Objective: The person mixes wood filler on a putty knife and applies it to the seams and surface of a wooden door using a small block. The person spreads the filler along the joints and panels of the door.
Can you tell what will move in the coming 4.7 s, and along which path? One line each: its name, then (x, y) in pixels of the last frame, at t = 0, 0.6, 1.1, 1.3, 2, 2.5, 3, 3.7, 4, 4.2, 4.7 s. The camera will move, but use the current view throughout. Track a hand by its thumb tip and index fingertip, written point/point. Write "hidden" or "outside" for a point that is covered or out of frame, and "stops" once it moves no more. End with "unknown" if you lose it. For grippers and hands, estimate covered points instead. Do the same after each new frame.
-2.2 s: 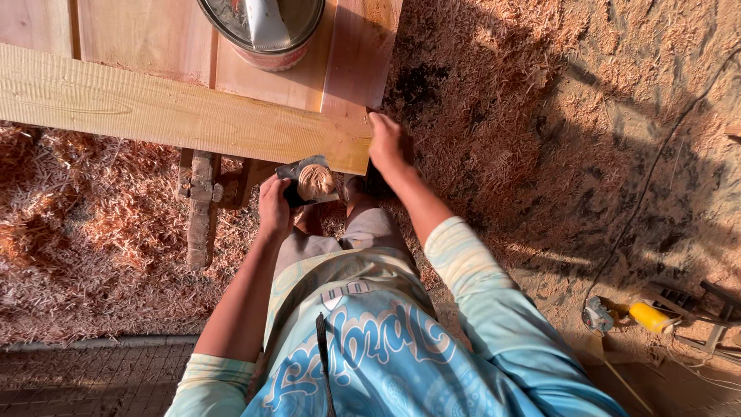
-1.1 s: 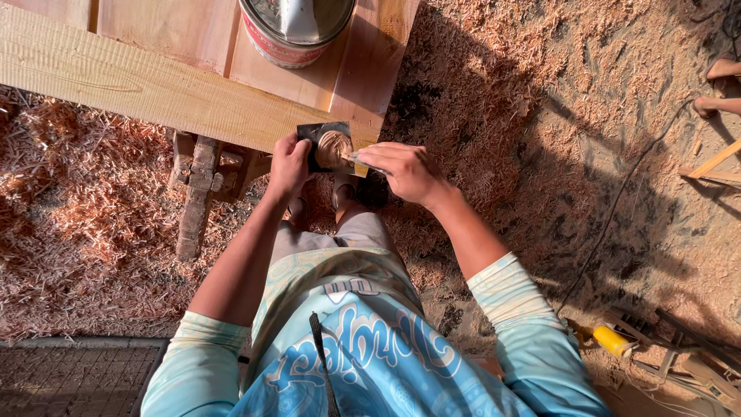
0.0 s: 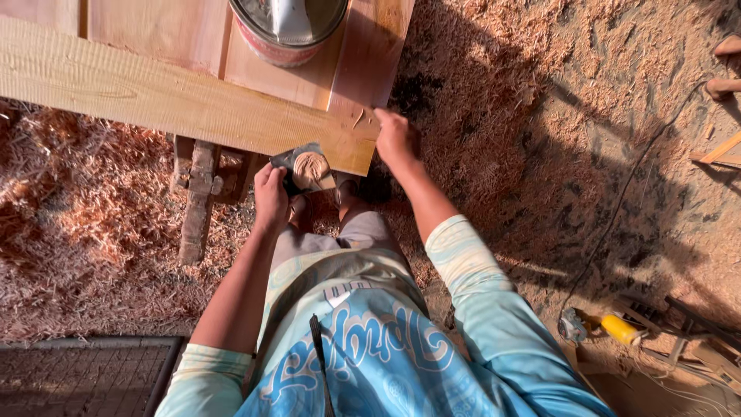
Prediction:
wide putty knife with mound of filler: (303, 169) (313, 163) (311, 152) (322, 141) (408, 114) (404, 121) (392, 132) (394, 123) (388, 132) (385, 132) (383, 140)
flat metal spreader with black grip: (375, 114) (373, 131) (385, 125) (398, 100) outside (406, 32) (388, 66) (408, 11) (399, 63) (402, 52) (390, 86)
left hand: (283, 168)/(290, 173) (292, 161)/(298, 166) (289, 149)/(297, 151) (301, 143)/(311, 137) (394, 131)/(395, 119) (392, 141)/(394, 131) (383, 152)/(381, 137) (378, 139)/(377, 127) (376, 151)/(374, 137) (374, 152)/(372, 139) (373, 161)/(370, 147)
right hand: (384, 123)/(374, 112) (368, 135)/(359, 126) (394, 133)/(388, 121) (406, 102)/(394, 91) outside (418, 53)/(397, 45) (404, 67)/(384, 57) (417, 9)/(404, 11) (417, 60)/(396, 56) (413, 66)/(392, 60) (404, 78)/(387, 72)

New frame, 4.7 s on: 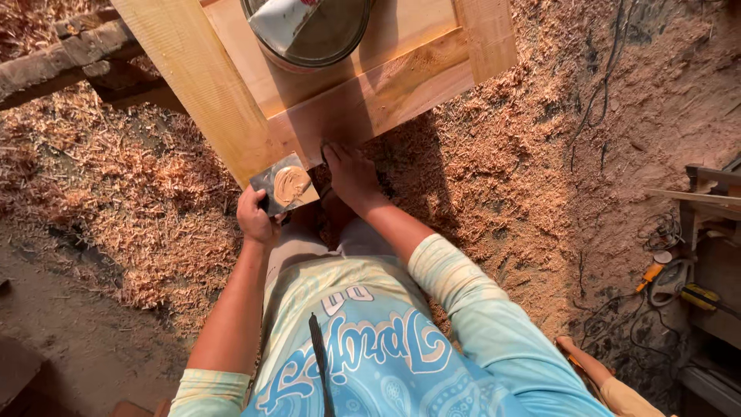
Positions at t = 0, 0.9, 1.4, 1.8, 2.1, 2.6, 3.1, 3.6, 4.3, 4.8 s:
wide putty knife with mound of filler: (285, 185) (355, 146) (369, 126) (379, 107) (369, 118) (362, 139) (351, 134) (354, 135) (355, 141) (343, 142)
flat metal spreader with black grip: (326, 154) (430, 79) (433, 104) (433, 122) (428, 63) (412, 66) (419, 62) (423, 79) (387, 83) (406, 77)
left hand: (260, 192)/(269, 179) (334, 149)/(334, 140) (347, 125)/(351, 122) (354, 102)/(358, 103) (348, 117)/(352, 111) (341, 136)/(342, 137) (330, 136)/(332, 143) (335, 139)/(336, 146) (335, 144)/(335, 147) (319, 143)/(324, 138)
right hand: (341, 159)/(334, 143) (437, 88)/(423, 77) (448, 99)/(428, 98) (456, 113)/(428, 119) (442, 58)/(426, 55) (429, 72)/(414, 56) (425, 76)/(408, 63) (428, 87)/(412, 76) (408, 89)/(391, 71) (418, 86)/(403, 64)

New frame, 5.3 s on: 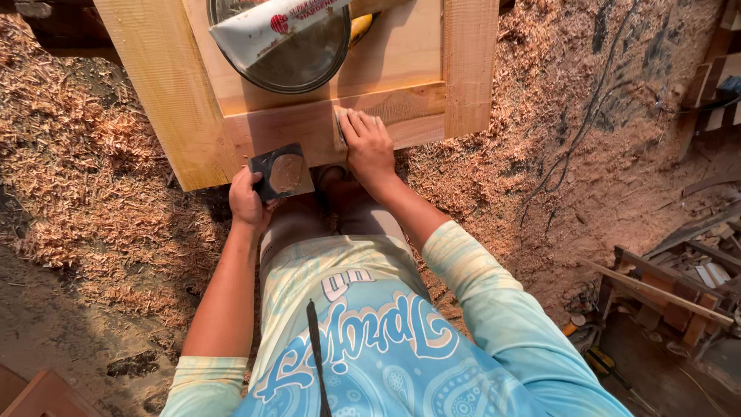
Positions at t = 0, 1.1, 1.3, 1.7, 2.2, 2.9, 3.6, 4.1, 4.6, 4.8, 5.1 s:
wide putty knife with mound of filler: (281, 173) (281, 174) (289, 174) (307, 171) (330, 152) (405, 169) (414, 174) (412, 170) (414, 163) (425, 150) (464, 103)
flat metal spreader with black grip: (340, 126) (344, 157) (392, 155) (417, 135) (426, 146) (476, 101) (476, 132) (451, 148) (460, 135) (498, 92) (542, 41)
left hand: (255, 171)/(264, 170) (254, 173)/(267, 170) (262, 171)/(269, 173) (284, 168)/(290, 167) (307, 149)/(315, 144) (396, 193)/(397, 189) (400, 192)/(400, 192) (399, 188)/(394, 181) (400, 181)/(389, 170) (411, 166)/(409, 157) (452, 118)/(451, 114)
right hand: (348, 143)/(340, 117) (364, 172)/(346, 147) (395, 169)/(384, 146) (421, 153)/(414, 128) (439, 155)/(425, 138) (490, 116)/(467, 114) (486, 139)/(460, 144) (468, 142)/(444, 142) (480, 129)/(460, 129) (505, 94)/(489, 90) (548, 41)/(531, 38)

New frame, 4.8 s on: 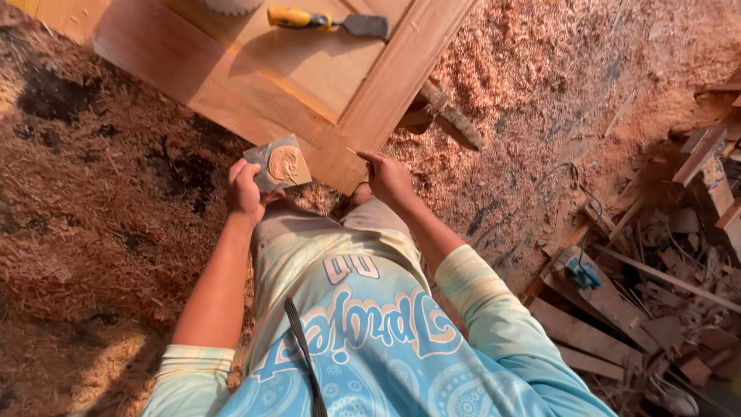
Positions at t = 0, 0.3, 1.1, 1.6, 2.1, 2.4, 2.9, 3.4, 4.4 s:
wide putty knife with mound of filler: (278, 163) (336, 152) (528, 110) (553, 87) (622, 25) (595, 32) (458, 47) (451, 95) (440, 145)
flat metal spreader with black grip: (362, 159) (412, 147) (603, 131) (625, 124) (673, 52) (693, 10) outside outside (417, 81)
left hand: (255, 165)/(259, 158) (318, 155)/(320, 152) (509, 114)/(514, 108) (531, 87)/(534, 90) (607, 37)/(600, 31) (580, 44)/(579, 44) (450, 71)/(450, 68) (447, 111)/(441, 102) (444, 159)/(432, 152)
right hand: (367, 164)/(358, 152) (416, 151)/(407, 139) (601, 136)/(614, 116) (622, 120)/(632, 99) (676, 48)/(677, 31) (694, 5)/(680, 5) outside outside (438, 79)/(416, 83)

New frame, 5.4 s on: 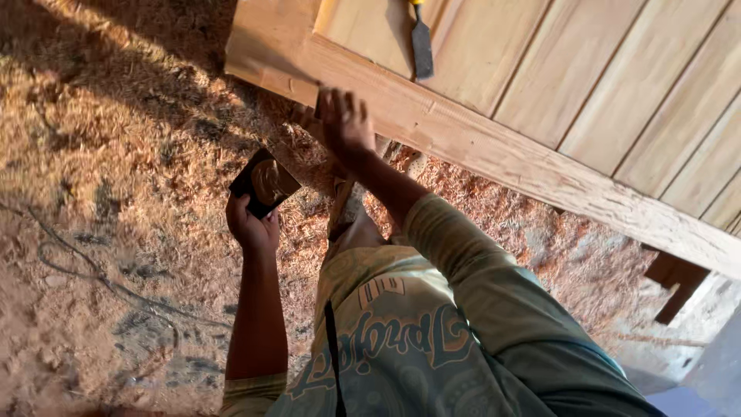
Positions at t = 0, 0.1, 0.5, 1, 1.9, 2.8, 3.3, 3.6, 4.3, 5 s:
wide putty knife with mound of filler: (265, 183) (275, 181) (276, 185) (263, 193) (288, 201) (440, 163) (412, 173) (370, 177) (335, 167) (358, 167)
flat metal spreader with black grip: (321, 101) (323, 127) (322, 92) (322, 120) (298, 92) (519, 159) (520, 147) (427, 123) (386, 102) (464, 154)
left hand: (245, 198)/(249, 183) (252, 189)/(256, 168) (255, 196)/(258, 179) (242, 207)/(245, 189) (271, 216)/(272, 197) (419, 164)/(423, 164) (393, 172)/(401, 171) (351, 176)/(360, 168) (313, 170)/(318, 162) (339, 166)/(351, 154)
right hand: (331, 142)/(320, 104) (336, 138)/(328, 110) (325, 120)/(317, 101) (332, 135)/(322, 105) (303, 104)/(295, 102) (523, 161)/(512, 152) (521, 152)/(517, 144) (438, 136)/(427, 121) (392, 114)/(384, 104) (466, 158)/(457, 146)

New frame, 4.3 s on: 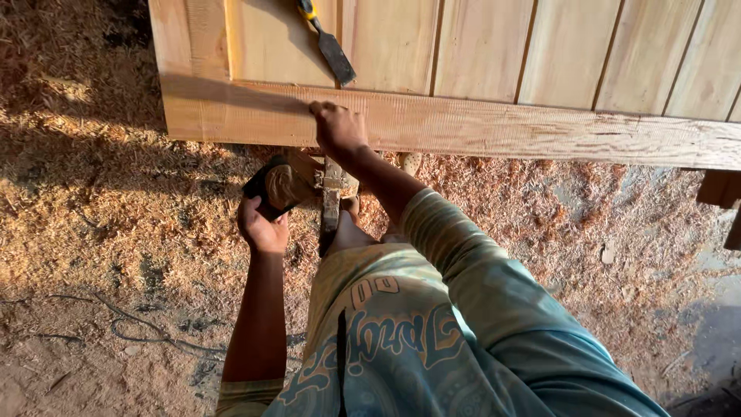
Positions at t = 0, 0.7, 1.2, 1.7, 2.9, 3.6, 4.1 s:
wide putty knife with mound of filler: (277, 188) (302, 181) (413, 157) (492, 156) (574, 113) (541, 127) (546, 128)
flat metal spreader with black grip: (315, 110) (407, 134) (514, 160) (497, 162) (630, 143) (604, 131) (627, 121)
left hand: (256, 197)/(259, 188) (280, 185)/(291, 170) (394, 161)/(397, 155) (477, 155)/(483, 146) (560, 106)/(563, 108) (526, 115)/(526, 111) (530, 120)/(534, 122)
right hand: (324, 119)/(315, 112) (410, 137)/(398, 129) (539, 148)/(529, 137) (503, 170)/(498, 167) (625, 146)/(618, 135) (621, 136)/(600, 122) (619, 127)/(615, 114)

